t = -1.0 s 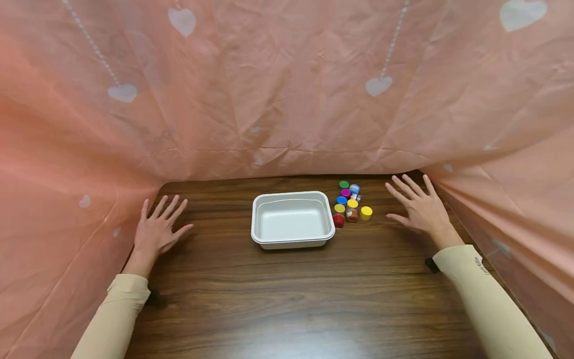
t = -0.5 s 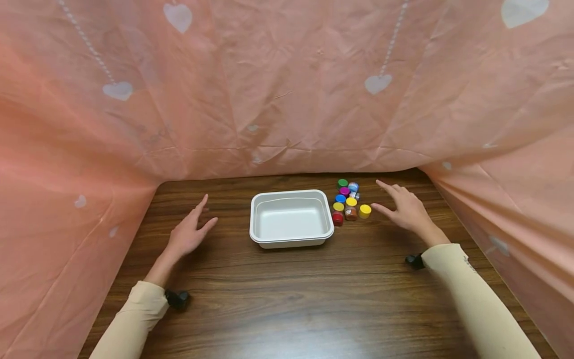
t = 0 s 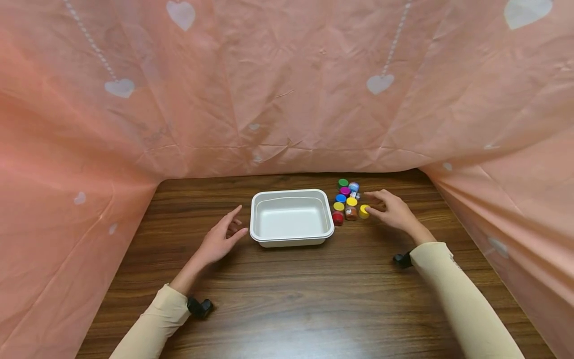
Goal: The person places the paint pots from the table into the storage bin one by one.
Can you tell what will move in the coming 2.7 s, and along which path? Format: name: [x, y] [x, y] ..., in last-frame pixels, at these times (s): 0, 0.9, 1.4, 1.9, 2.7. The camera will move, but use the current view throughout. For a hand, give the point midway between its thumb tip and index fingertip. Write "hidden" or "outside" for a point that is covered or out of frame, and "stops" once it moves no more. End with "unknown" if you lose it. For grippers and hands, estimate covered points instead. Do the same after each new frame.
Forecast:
yellow paint pot: [364, 211] [365, 211] [366, 211] [365, 210] [354, 195]
left hand: [251, 218] [262, 225] stops
right hand: [370, 202] [366, 210] [366, 211] [366, 208] [358, 192]

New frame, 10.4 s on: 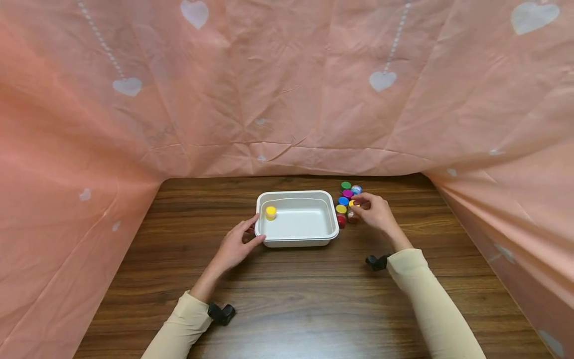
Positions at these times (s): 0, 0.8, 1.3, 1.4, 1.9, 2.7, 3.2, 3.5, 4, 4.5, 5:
brown paint pot: [352, 216] [352, 216] [353, 217] [354, 217] [355, 218] [356, 217] [353, 205] [343, 200] [314, 203] [292, 208] [279, 214]
right hand: [357, 203] [358, 211] [360, 214] [361, 214] [360, 216] [358, 216] [352, 204] [342, 202] [315, 204] [293, 210] [281, 215]

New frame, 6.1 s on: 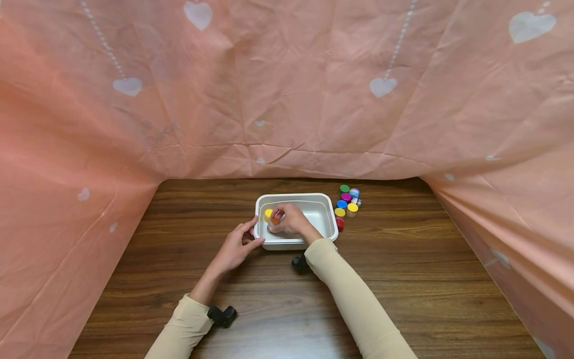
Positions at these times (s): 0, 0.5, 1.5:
right hand: [276, 225] [276, 224] [282, 215]

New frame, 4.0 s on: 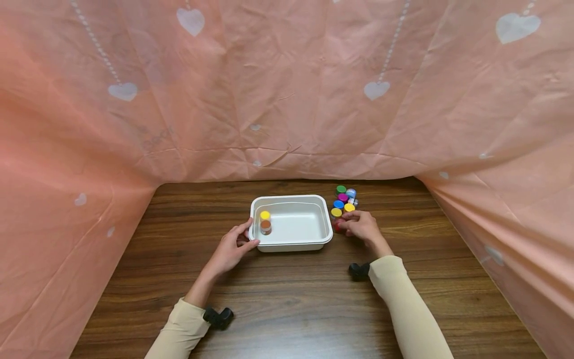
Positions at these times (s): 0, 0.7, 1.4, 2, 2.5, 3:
red paint pot: [340, 225] [343, 208] [314, 206] [296, 215] [282, 226] [275, 231]
right hand: [346, 220] [349, 205] [320, 205] [300, 210] [287, 224] [279, 233]

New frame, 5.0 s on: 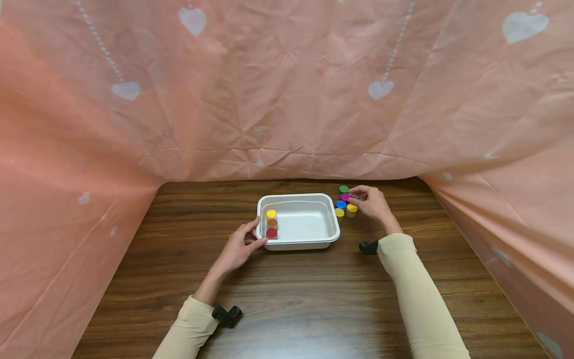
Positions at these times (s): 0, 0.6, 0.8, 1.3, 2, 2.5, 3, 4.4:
yellow paint pot with label: [352, 209] [351, 210] [352, 212] [355, 210] [352, 201] [347, 195] [329, 193] [293, 203]
right hand: [353, 196] [354, 207] [354, 211] [357, 209] [354, 198] [348, 195] [327, 193] [293, 202]

